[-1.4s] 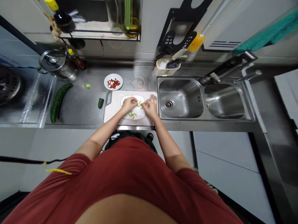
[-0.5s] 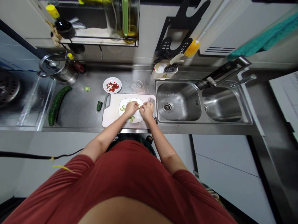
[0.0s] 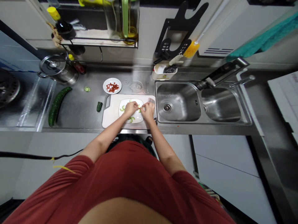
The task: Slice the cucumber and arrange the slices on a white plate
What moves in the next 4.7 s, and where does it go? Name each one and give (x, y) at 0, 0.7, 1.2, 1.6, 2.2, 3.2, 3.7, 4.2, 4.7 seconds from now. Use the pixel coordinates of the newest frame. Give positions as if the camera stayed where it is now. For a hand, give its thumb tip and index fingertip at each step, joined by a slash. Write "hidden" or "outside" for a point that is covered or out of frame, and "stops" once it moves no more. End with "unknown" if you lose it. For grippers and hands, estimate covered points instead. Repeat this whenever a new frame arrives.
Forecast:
left hand: (137, 108)/(138, 106) (136, 107)/(136, 106) (119, 94)/(120, 93) (115, 90)/(116, 89) (117, 90)/(117, 89) (118, 85)/(118, 87) (133, 100)/(132, 101) (136, 112)/(134, 112) (135, 115)/(133, 115)
right hand: (142, 108)/(142, 107) (142, 107)/(142, 107) (145, 112)/(145, 112) (146, 113)/(146, 113) (148, 114)/(148, 114) (145, 113)/(145, 113) (141, 110)/(141, 110) (137, 113)/(136, 113) (135, 115)/(135, 116)

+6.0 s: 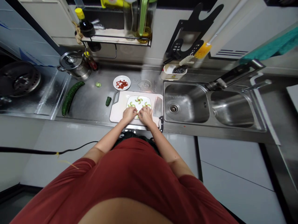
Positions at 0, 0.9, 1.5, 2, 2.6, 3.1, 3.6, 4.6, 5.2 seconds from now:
left hand: (137, 113)/(137, 112) (137, 113)/(137, 112) (121, 92)/(121, 91) (117, 87)/(118, 87) (119, 87)/(119, 87) (121, 81)/(121, 81) (126, 82)/(127, 82) (134, 93)/(134, 88) (128, 95)/(128, 92)
right hand: (139, 114)/(139, 115) (139, 113)/(140, 114) (145, 112)/(145, 113) (146, 112)/(146, 113) (149, 111)/(148, 113) (147, 111)/(146, 112) (143, 100)/(142, 101) (135, 93)/(134, 94) (136, 97)/(135, 99)

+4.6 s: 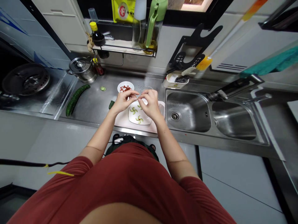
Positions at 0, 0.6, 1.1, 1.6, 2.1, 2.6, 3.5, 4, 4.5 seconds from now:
left hand: (138, 99)/(138, 94) (131, 101)/(131, 97) (132, 109)/(131, 107) (132, 109)/(132, 106) (133, 110)/(132, 107) (133, 110)/(132, 107) (129, 109)/(128, 107) unknown
right hand: (139, 99)/(138, 99) (139, 103)/(138, 104) (136, 109)/(136, 110) (136, 110)/(135, 111) (135, 110)/(135, 111) (136, 110)/(137, 111) (153, 120)/(154, 117) stops

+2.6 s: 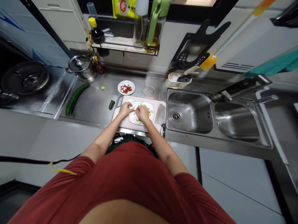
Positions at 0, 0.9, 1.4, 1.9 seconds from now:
right hand: (137, 110)/(137, 111) (154, 121)/(154, 117) stops

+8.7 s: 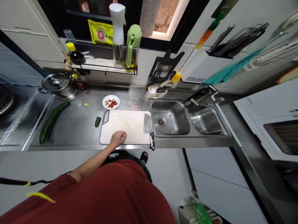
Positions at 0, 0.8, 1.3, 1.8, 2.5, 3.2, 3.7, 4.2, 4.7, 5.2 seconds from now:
empty white square plate: hidden (230, 208) (200, 163) (160, 128) (135, 107) (132, 103) stops
left hand: (126, 135)/(126, 135) (126, 135)/(125, 135) (126, 135)/(126, 134) (135, 130)/(135, 127) (126, 113)/(125, 110) (125, 109)/(124, 106) (125, 109)/(124, 106) (125, 109)/(124, 106) (124, 108)/(123, 107) (125, 111)/(124, 109)

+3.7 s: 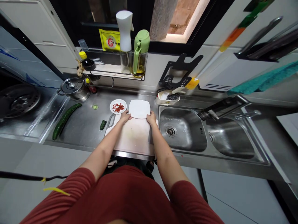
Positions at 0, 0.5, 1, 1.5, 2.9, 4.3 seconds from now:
short cucumber piece: (103, 125) (103, 125) (103, 125) (103, 125) (103, 124) (124, 134)
kitchen knife with black handle: (151, 137) (151, 137) (151, 137) (151, 137) (153, 137) (139, 133)
left hand: (131, 114)/(130, 111) (131, 114)/(130, 111) (130, 114)/(129, 112) (130, 117)/(129, 115) (104, 125)/(102, 122) (125, 134)/(127, 132)
right hand: (148, 115)/(150, 112) (148, 115)/(151, 112) (148, 114)/(150, 112) (151, 116)/(154, 113) (152, 141)/(158, 137) (140, 139)/(142, 139)

